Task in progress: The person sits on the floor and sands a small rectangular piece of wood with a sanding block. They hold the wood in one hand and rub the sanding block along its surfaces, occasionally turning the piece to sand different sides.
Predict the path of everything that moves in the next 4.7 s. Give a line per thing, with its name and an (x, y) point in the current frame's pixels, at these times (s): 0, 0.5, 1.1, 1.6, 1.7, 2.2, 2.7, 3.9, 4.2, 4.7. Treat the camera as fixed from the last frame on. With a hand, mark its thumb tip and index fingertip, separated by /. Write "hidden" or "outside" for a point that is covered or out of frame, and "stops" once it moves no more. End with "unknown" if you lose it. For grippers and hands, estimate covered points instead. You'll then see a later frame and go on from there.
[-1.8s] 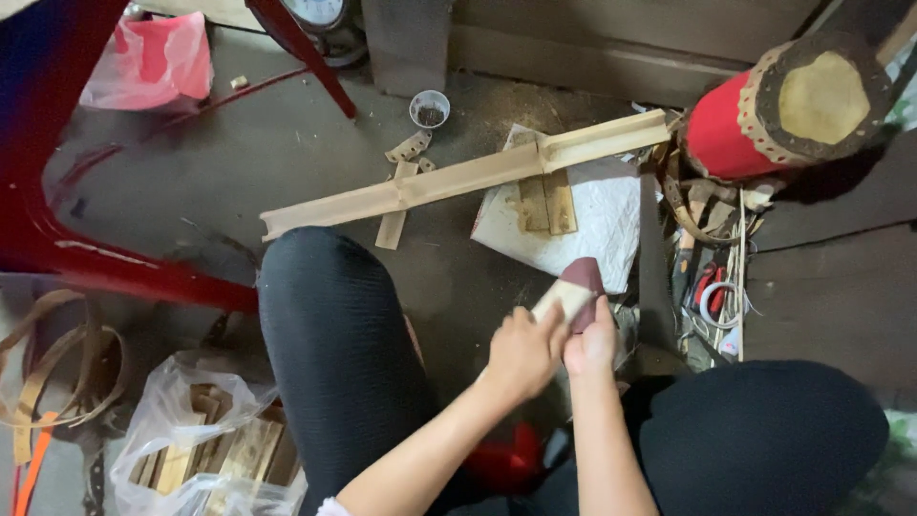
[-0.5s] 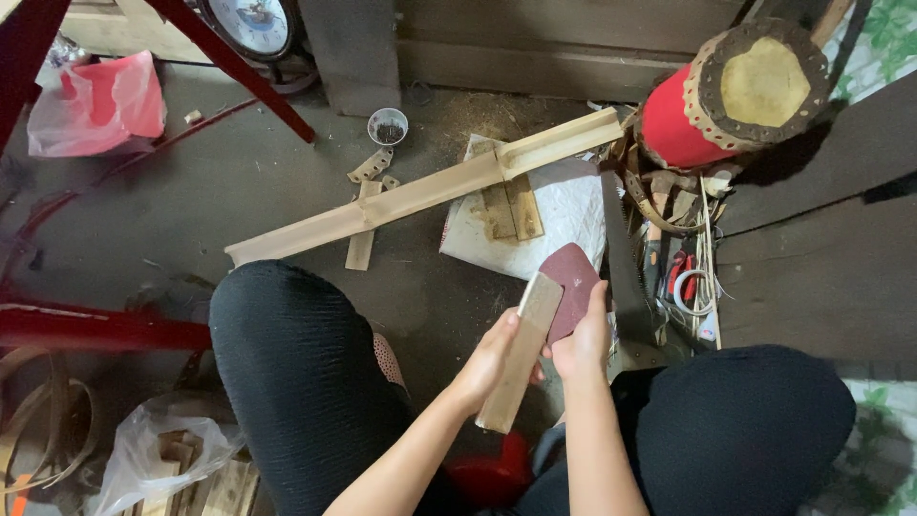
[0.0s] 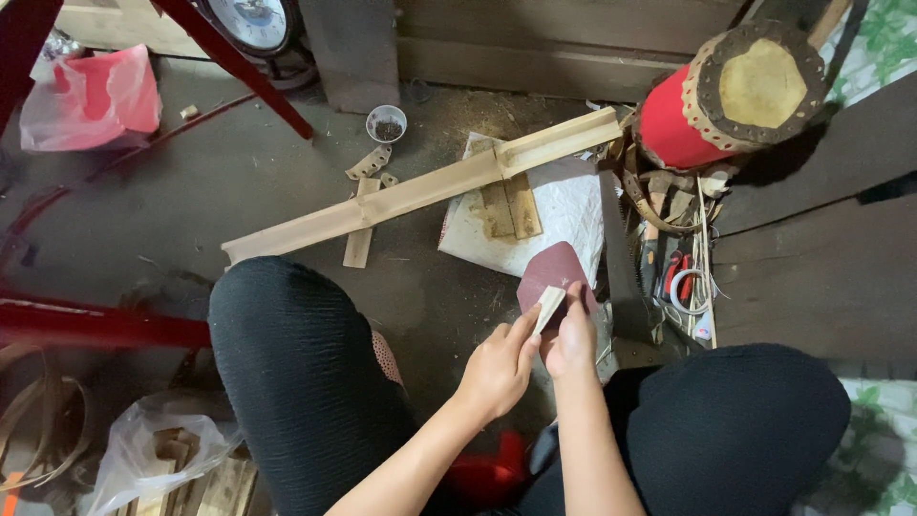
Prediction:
left hand: (533, 338)/(539, 307) (536, 335)/(541, 305) (531, 327)/(529, 306) (541, 345)/(535, 322) (545, 343)/(537, 322) (533, 326)/(527, 310) (548, 340)/(543, 321) (549, 354)/(544, 325) (547, 340)/(544, 313) (539, 328)/(535, 306)

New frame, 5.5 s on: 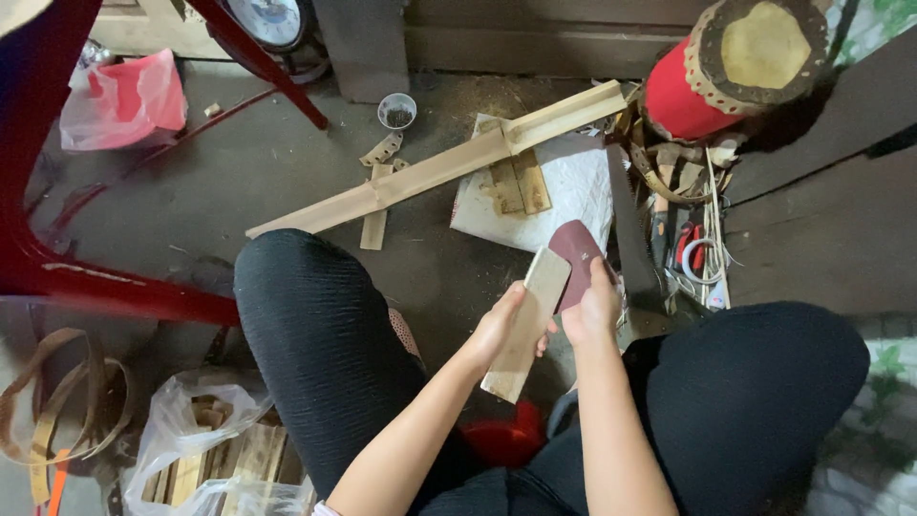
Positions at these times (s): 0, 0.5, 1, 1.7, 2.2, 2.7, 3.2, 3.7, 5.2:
small flat rectangular wood piece: (526, 325) (524, 339) (524, 324) (512, 317) (512, 323) (505, 318) (506, 315) (498, 314) (505, 310)
maroon sandpaper pad: (577, 262) (556, 274) (560, 272) (569, 265) (568, 266) (565, 266) (572, 257) (557, 262) (557, 254)
left hand: (523, 289)/(548, 284) (538, 321)/(533, 317) (540, 317)/(535, 304) (541, 307)/(531, 285) (541, 316)/(534, 290) (536, 312)/(525, 284) (539, 316)/(533, 287) (529, 310)/(524, 283) (508, 294)/(522, 285)
right hand: (594, 255)/(584, 257) (565, 265)/(563, 283) (573, 260)/(567, 268) (579, 256)/(573, 276) (580, 256)/(570, 264) (578, 261)/(573, 270) (572, 257)/(570, 267) (554, 267)/(552, 291) (561, 261)/(559, 266)

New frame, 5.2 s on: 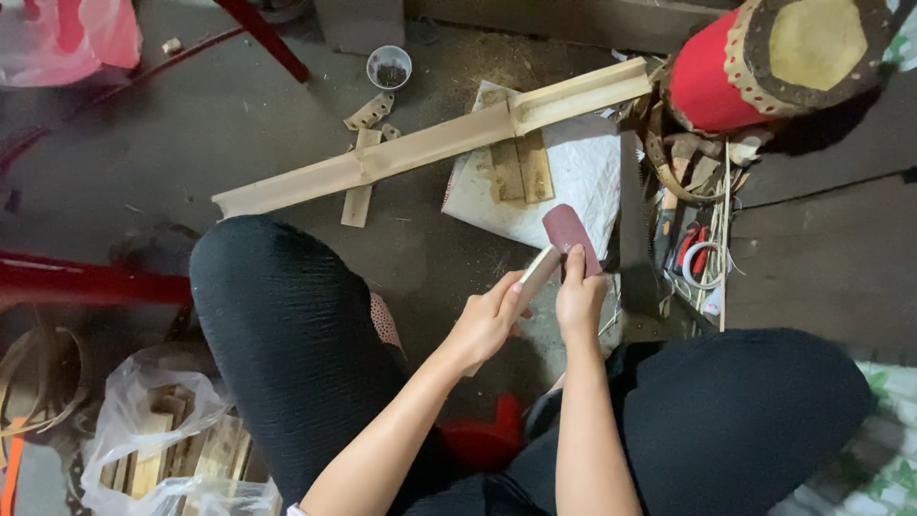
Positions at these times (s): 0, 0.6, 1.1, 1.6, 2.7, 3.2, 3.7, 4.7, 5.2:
small flat rectangular wood piece: (513, 304) (518, 301) (519, 306) (513, 275) (531, 303) (525, 288) (524, 280) (561, 266) (555, 282)
maroon sandpaper pad: (572, 242) (576, 251) (568, 241) (581, 257) (587, 261) (559, 260) (550, 259) (592, 243) (583, 249)
left hand: (518, 287)/(532, 276) (524, 278)/(545, 270) (528, 289)/(538, 284) (518, 271)/(521, 242) (531, 266)/(539, 246) (518, 275)/(499, 225) (529, 280)/(517, 230) (473, 249)/(504, 267) (522, 275)/(563, 327)
right hand: (576, 251)/(571, 254) (583, 254)/(580, 270) (577, 250)/(574, 255) (590, 254)/(582, 269) (608, 242)/(595, 254) (536, 254)/(540, 252) (526, 258)/(542, 230) (628, 233)/(607, 224) (625, 237)/(591, 224)

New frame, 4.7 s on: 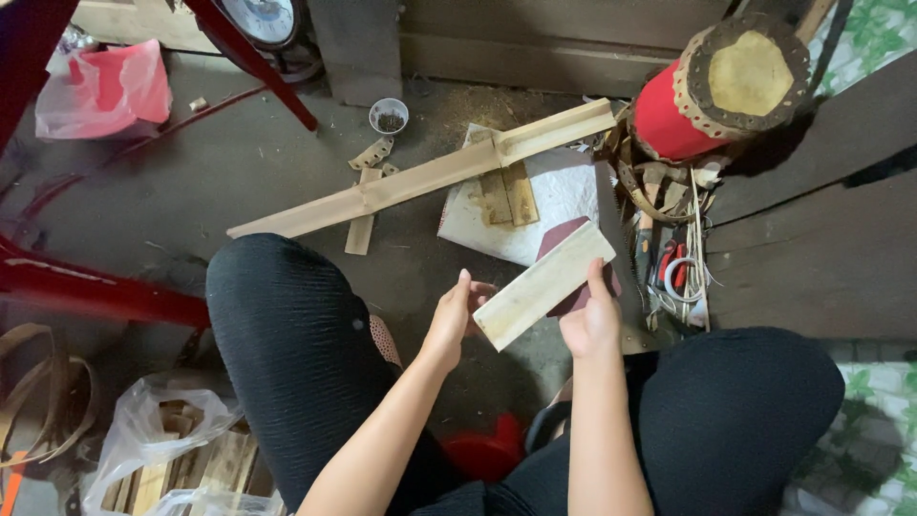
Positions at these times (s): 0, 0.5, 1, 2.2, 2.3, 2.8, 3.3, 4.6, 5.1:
small flat rectangular wood piece: (545, 285) (539, 298) (522, 280) (514, 282) (491, 264) (479, 268) (500, 296) (516, 321) (518, 328)
maroon sandpaper pad: (570, 264) (562, 269) (580, 269) (553, 280) (552, 278) (526, 289) (541, 291) (530, 296) (530, 295)
left hand: (465, 273)/(495, 290) (508, 290)/(548, 338) (510, 286)/(522, 306) (496, 290)/(499, 300) (469, 276)/(480, 285) (481, 281)/(484, 293) (475, 303)/(487, 255) (512, 312)/(521, 297) (516, 329)/(524, 313)
right hand: (599, 252)/(583, 248) (597, 256)/(569, 247) (607, 266)/(593, 280) (563, 260)/(559, 292) (569, 261)/(562, 291) (504, 270)/(505, 277) (507, 286)/(526, 297) (530, 272)/(518, 291) (537, 277)/(533, 290)

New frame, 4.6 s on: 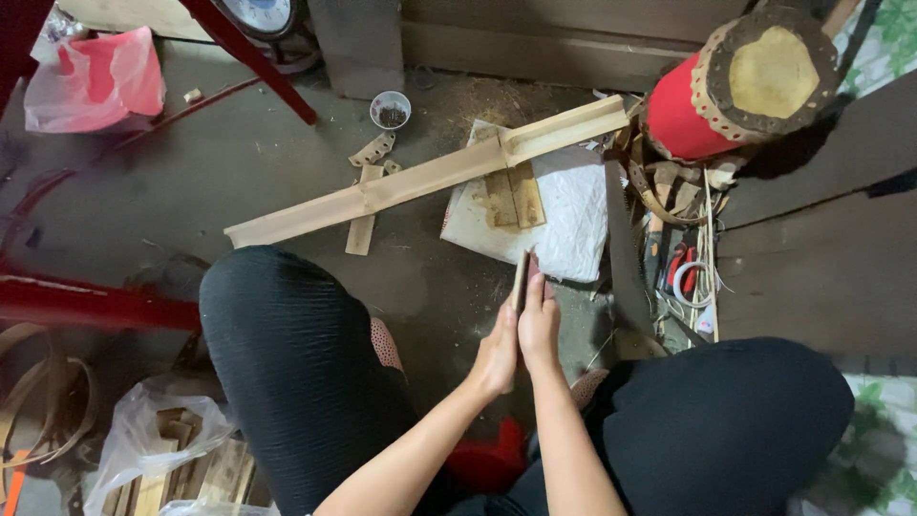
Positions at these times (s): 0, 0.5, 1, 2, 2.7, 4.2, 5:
maroon sandpaper pad: (532, 282) (532, 282) (526, 285) (543, 275) (545, 270) (550, 283) (556, 270)
left hand: (513, 300)/(522, 284) (517, 317)/(525, 299) (509, 306)/(518, 287) (527, 324)/(521, 290) (530, 319)/(527, 285) (522, 307)/(525, 276) (506, 299)/(535, 336)
right hand: (532, 259)/(519, 277) (539, 263)/(534, 276) (528, 266)/(521, 270) (552, 268)/(552, 269) (560, 263)/(556, 260) (564, 267)/(562, 267) (551, 260)/(548, 265)

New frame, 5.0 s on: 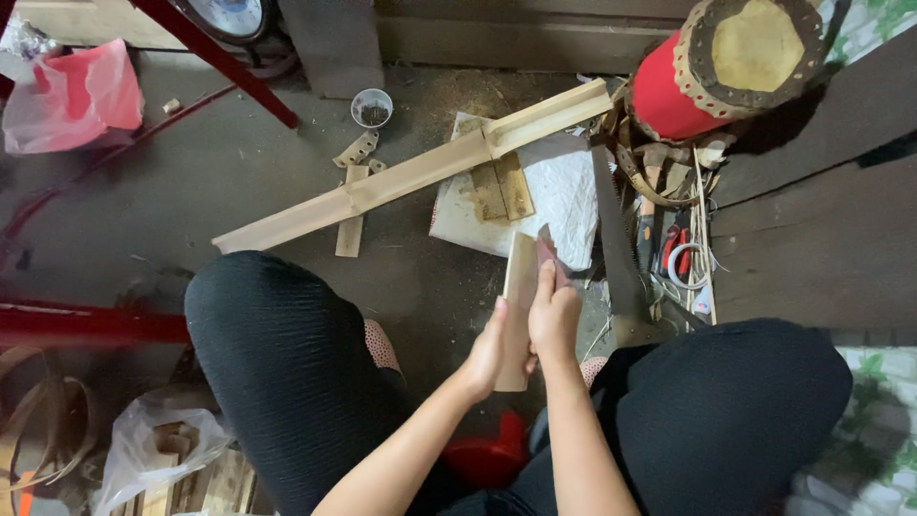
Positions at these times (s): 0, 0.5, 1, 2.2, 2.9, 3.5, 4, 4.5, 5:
small flat rectangular wood piece: (516, 311) (518, 309) (515, 310) (503, 302) (503, 294) (519, 309) stops
maroon sandpaper pad: (549, 268) (535, 277) (538, 275) (520, 279) (570, 271) (556, 269) (544, 282) (552, 278) (554, 274)
left hand: (501, 299)/(532, 335) (514, 308)/(528, 290) (514, 310)/(531, 298) (502, 295)/(514, 279) (483, 275)/(528, 311) (512, 298)/(534, 319) (521, 313)/(521, 280) (528, 327)/(530, 295) (525, 322)/(525, 289)
right hand: (543, 258)/(541, 263) (539, 258)/(530, 286) (535, 269)/(527, 297) (524, 269)/(517, 294) (596, 255)/(594, 277) (558, 258)/(552, 262) (554, 264)/(544, 265) (570, 269)/(563, 271) (571, 257)/(563, 263)

